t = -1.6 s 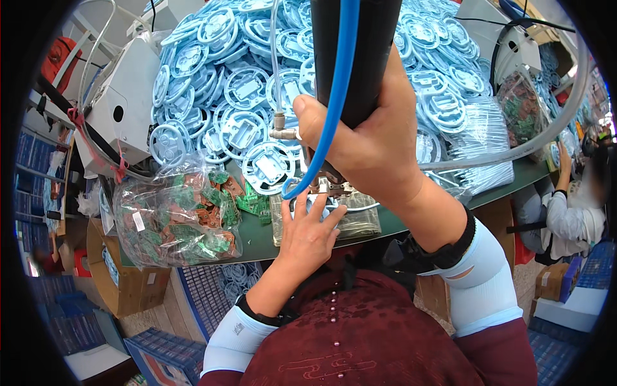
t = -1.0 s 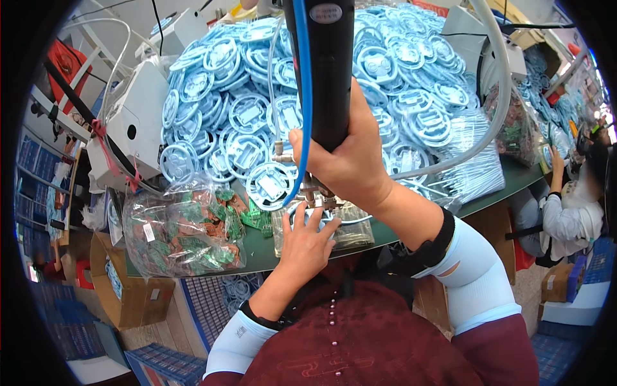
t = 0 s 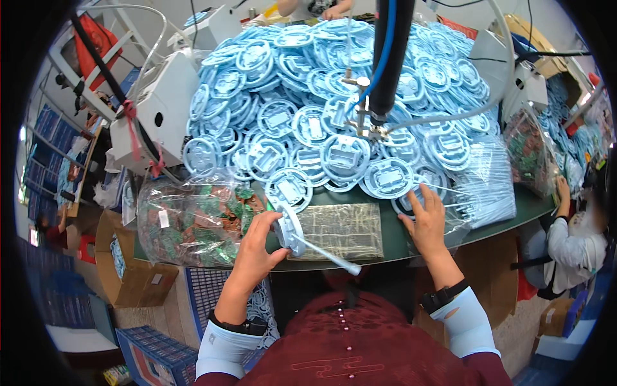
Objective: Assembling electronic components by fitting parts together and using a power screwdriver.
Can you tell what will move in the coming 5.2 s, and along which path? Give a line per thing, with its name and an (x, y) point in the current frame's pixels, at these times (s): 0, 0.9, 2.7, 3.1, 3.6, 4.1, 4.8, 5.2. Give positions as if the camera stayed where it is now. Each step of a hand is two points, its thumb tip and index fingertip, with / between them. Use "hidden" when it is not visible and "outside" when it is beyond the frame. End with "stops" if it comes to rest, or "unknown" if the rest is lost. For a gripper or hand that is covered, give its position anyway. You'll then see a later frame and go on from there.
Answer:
blue plastic wheel base: (289, 189) (279, 187) (347, 222) (345, 219) (341, 224) stops
small brown and green circuit board: hidden (276, 219) (300, 223) (302, 225) (334, 231) stops
left hand: (286, 251)/(280, 216) (274, 229)/(277, 217) (274, 264)/(272, 262) (298, 232)/(300, 224) (329, 237)/(333, 229) (337, 237)/(339, 229) (333, 255)/(336, 233) (344, 265)/(336, 234)
right hand: (404, 218)/(410, 192) (315, 200)/(302, 189) (368, 250)/(359, 234) (368, 248)/(361, 235) (362, 255)/(351, 243) (360, 255)/(349, 244) (440, 210)/(441, 195) (437, 195)/(441, 195)

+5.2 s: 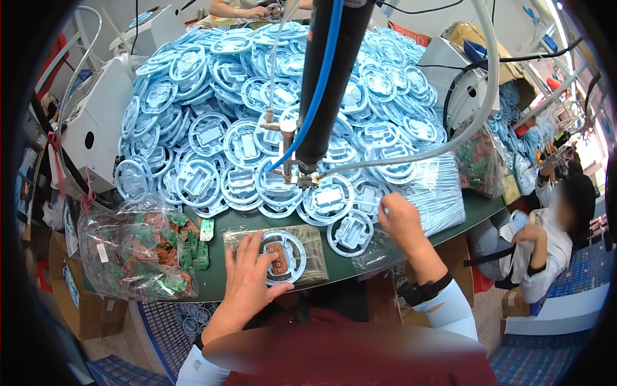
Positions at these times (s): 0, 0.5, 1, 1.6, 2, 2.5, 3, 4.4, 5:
black power screwdriver with blue hose: (330, 77) (330, 77) (330, 77) (330, 77) (330, 77) (330, 77) (340, 68) (318, 139) (293, 142)
thin blue plastic rod: (385, 208) (328, 249) (304, 254) (296, 250) (297, 253) (296, 252) (287, 260) (278, 265) (279, 267)
left hand: (288, 289)/(275, 258) (292, 283)/(275, 256) (291, 285)/(272, 258) (292, 288)/(275, 257) (293, 290)/(274, 258) (293, 290)/(275, 259) (293, 289)/(276, 259) (281, 263)/(276, 259) (279, 264)/(273, 256)
right hand: (379, 208)/(384, 208) (358, 249)/(356, 244) (336, 255)/(332, 250) (333, 250)/(328, 246) (333, 255)/(329, 250) (331, 257)/(327, 248) (297, 107)/(319, 71) (269, 183)/(282, 117) (249, 208)/(256, 149)

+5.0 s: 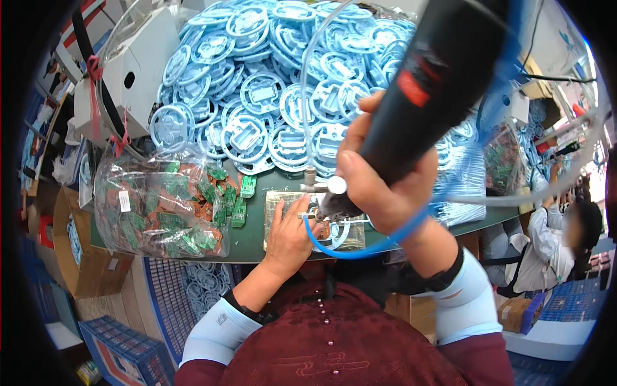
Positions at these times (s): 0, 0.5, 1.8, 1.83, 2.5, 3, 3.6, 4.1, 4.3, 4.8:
black power screwdriver with blue hose: (419, 101) (436, 73) (458, 104) (458, 106) (440, 111) (451, 109) (458, 121) (427, 57) (425, 38) (436, 55)
blue plastic wheel base: (325, 224) (330, 223) (331, 212) (332, 213) (328, 212) (331, 212) (335, 209) (330, 208) (274, 196) (264, 211)
small brown and green circuit board: (322, 228) (329, 224) (327, 206) (327, 207) hidden hidden hidden (328, 209) (324, 211) (314, 217)
thin blue plastic rod: (359, 221) (365, 215) hidden hidden hidden hidden hidden (393, 213) (329, 195) (345, 201)
left hand: (319, 230)/(313, 222) (297, 220)/(295, 209) (327, 242)/(326, 219) (327, 243)/(326, 220) (328, 240)/(323, 219) (332, 240)/(327, 216) (331, 239)/(326, 216) (308, 226)/(321, 209) (260, 203)/(267, 193) (245, 212)/(254, 205)
right hand: (349, 156)/(369, 101) (376, 94)/(390, 47) (387, 143)/(406, 87) (386, 144)/(405, 89) (391, 144)/(410, 95) (391, 134)/(410, 89) (390, 148)/(413, 106) (394, 58)/(420, 51) (402, 63)/(433, 37) (433, 153)/(440, 144)

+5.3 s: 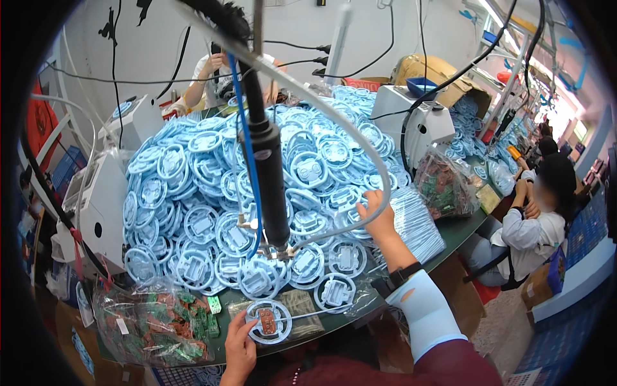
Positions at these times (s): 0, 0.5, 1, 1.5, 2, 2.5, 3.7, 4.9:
black power screwdriver with blue hose: (268, 179) (268, 179) (268, 179) (268, 179) (268, 179) (268, 179) (268, 179) (262, 196)
blue plastic wheel base: (268, 321) (267, 322) (279, 319) (276, 329) (279, 327) (280, 325) (280, 326) (268, 321)
thin blue plastic rod: (310, 315) (309, 315) (312, 312) hidden hidden hidden (328, 311) (316, 327)
blue plastic steering wheel cover: hidden (304, 163) (321, 292) (281, 323) (282, 323) (281, 323) (279, 325) (269, 324)
left hand: (250, 338)/(258, 322) (251, 328)/(243, 313) (263, 325)/(264, 317) (262, 329)/(266, 320) (265, 329)/(268, 318) (265, 331)/(269, 319) (264, 332)/(268, 320) (262, 319)/(256, 307)
right hand: (358, 207)/(365, 196) (312, 172)/(309, 165) (322, 297)/(328, 293) (304, 345)/(266, 311) (296, 346)/(266, 305) (287, 347)/(265, 305) (283, 349)/(267, 306) (234, 227)/(242, 181)

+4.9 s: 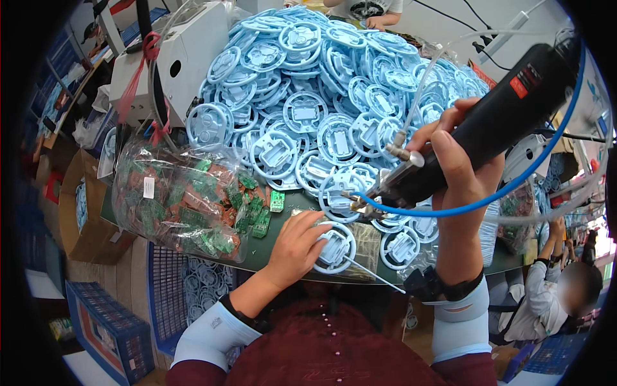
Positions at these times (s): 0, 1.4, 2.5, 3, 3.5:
black power screwdriver with blue hose: (487, 125) (422, 122) (461, 127) (432, 132) (470, 135)
thin blue plastic rod: (376, 276) (362, 271) (369, 274) (366, 272) (372, 269)
left hand: (323, 241)/(327, 226) (325, 268)/(311, 236) (333, 274)/(340, 238) (330, 277)/(334, 242) (328, 283)/(331, 242)
right hand: (435, 133)/(456, 95) (351, 153)/(374, 111) (406, 142)/(426, 110) (381, 153)/(404, 126) (419, 127)/(445, 91)

